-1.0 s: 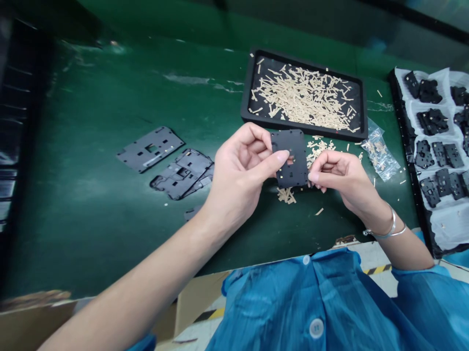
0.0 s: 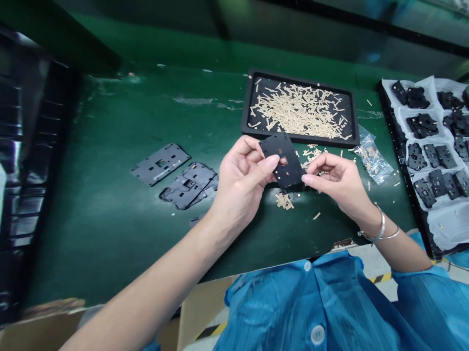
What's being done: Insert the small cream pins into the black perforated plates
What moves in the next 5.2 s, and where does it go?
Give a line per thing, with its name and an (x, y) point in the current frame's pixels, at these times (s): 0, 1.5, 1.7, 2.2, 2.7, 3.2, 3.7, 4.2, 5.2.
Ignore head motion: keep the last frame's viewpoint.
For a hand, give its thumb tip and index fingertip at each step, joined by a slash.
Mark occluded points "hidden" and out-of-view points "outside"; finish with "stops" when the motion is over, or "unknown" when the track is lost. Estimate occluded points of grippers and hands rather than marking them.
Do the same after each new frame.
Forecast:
black perforated plate: (283, 160) (278, 170) (278, 173) (282, 173) (283, 174) (298, 167) (305, 174) (294, 175) (291, 180)
left hand: (287, 159)/(263, 158) (297, 161)/(275, 170) (300, 162)/(276, 171) (301, 165)/(278, 168) (301, 169)/(280, 170) (292, 162)/(299, 167) (307, 181)/(307, 166) (310, 190)/(303, 158) (298, 176)/(309, 148)
right hand: (296, 181)/(307, 178) (295, 178)/(303, 182) (296, 180)/(304, 183) (298, 177)/(301, 182) (295, 186)/(305, 188) (310, 171)/(313, 174) (308, 175)/(311, 172) (305, 181)/(312, 184) (314, 168)/(309, 165)

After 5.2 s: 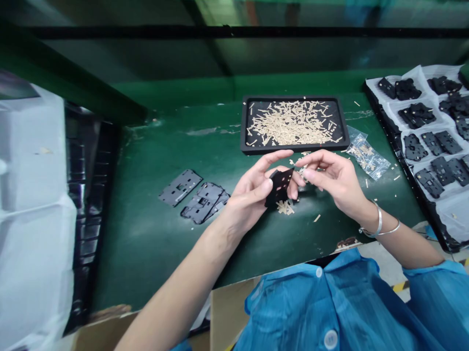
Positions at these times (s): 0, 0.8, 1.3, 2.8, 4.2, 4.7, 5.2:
black perforated plate: hidden (277, 201) (265, 206) (294, 76) (339, 77) stops
left hand: (281, 183)/(295, 155) (287, 181)/(304, 174) (273, 166)/(306, 172) (251, 155)/(253, 138) (294, 175)/(292, 182) (300, 180)/(295, 190) (294, 181)/(297, 188)
right hand: (300, 173)/(297, 171) (290, 189)/(300, 200) (291, 186)/(302, 194) (311, 86)/(310, 84) (299, 174)/(297, 171) (296, 174)/(300, 176) (297, 177)/(294, 181)

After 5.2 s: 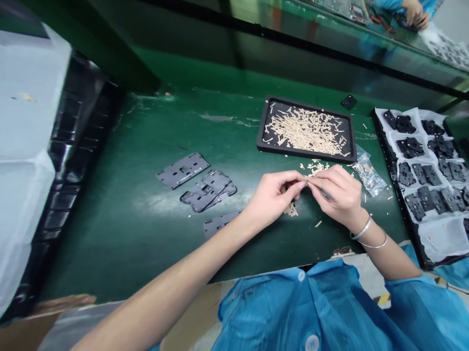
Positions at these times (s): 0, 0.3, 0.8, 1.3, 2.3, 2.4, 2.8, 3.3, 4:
small cream-backed strip: (306, 181) (306, 181) (309, 178) (308, 179) (307, 180) (307, 181) (308, 180) (307, 186) (314, 192)
left hand: (306, 185)/(306, 192) (305, 185)/(305, 192) (309, 184)/(309, 190) (310, 181)/(309, 189) (304, 183)/(308, 190) (304, 184)/(308, 190) (310, 182)/(305, 191) (312, 185)/(299, 196) (319, 191)/(304, 191)
right hand: (311, 182)/(307, 186) (309, 183)/(307, 186) (326, 169)/(319, 173) (312, 180)/(308, 182) (310, 181)/(306, 185) (310, 183)/(307, 187) (332, 166)/(322, 169) (312, 188)/(312, 195) (312, 192)/(316, 193)

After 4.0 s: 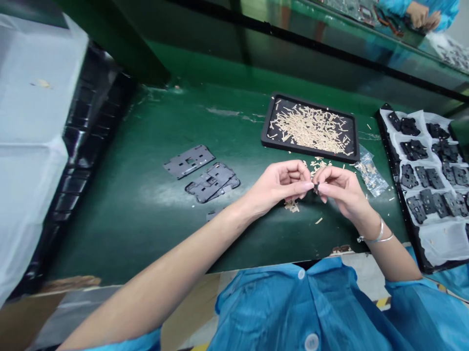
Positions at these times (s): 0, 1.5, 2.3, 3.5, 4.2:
black perforated plate: (211, 181) (271, 161) (297, 168) stops
small cream-backed strip: (316, 187) (320, 175) (307, 184) stops
left hand: (322, 186)/(306, 186) (274, 156)/(268, 162) (303, 170)/(284, 166) stops

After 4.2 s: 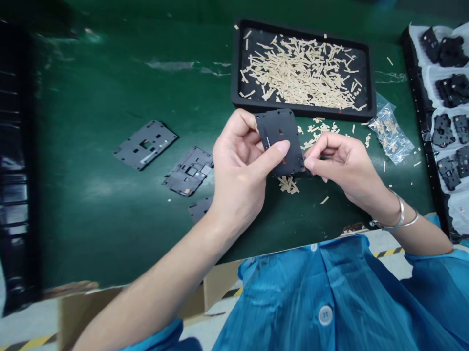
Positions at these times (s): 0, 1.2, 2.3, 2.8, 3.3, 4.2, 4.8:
left hand: (296, 144)/(263, 139) (298, 145)/(261, 138) (302, 145)/(259, 138) (299, 144)/(261, 138) (299, 143)/(261, 137) (301, 141)/(266, 133) (299, 148)/(273, 133)
right hand: (304, 165)/(315, 167) (304, 165)/(315, 166) (302, 148)/(308, 158) (289, 167)/(307, 162) (299, 155)/(311, 158) (299, 158)/(311, 160) (302, 166)/(312, 168)

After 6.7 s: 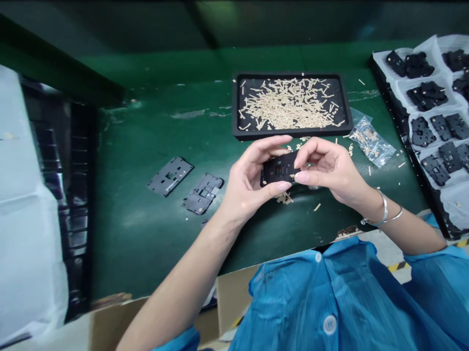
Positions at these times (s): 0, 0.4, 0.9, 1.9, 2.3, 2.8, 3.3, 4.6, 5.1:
black perforated plate: (281, 169) (286, 177) (281, 180) (306, 76) (313, 45) stops
small cream-backed strip: hidden hidden hidden hidden hidden (280, 189) (289, 171) stops
left hand: (292, 187)/(285, 142) (283, 170)/(305, 144) (290, 172)/(301, 151) (243, 134)/(236, 114) (250, 140)/(245, 123) (266, 152)/(271, 148) (293, 172)/(292, 172) (286, 178)/(285, 184) (295, 171)/(290, 180)
right hand: (290, 184)/(298, 169) (295, 160)/(300, 164) (290, 162)/(302, 166) (331, 46)/(330, 33) (282, 182)/(281, 178) (274, 191)/(289, 185) (279, 169)/(292, 165) (283, 163)/(300, 167) (284, 163)/(298, 165)

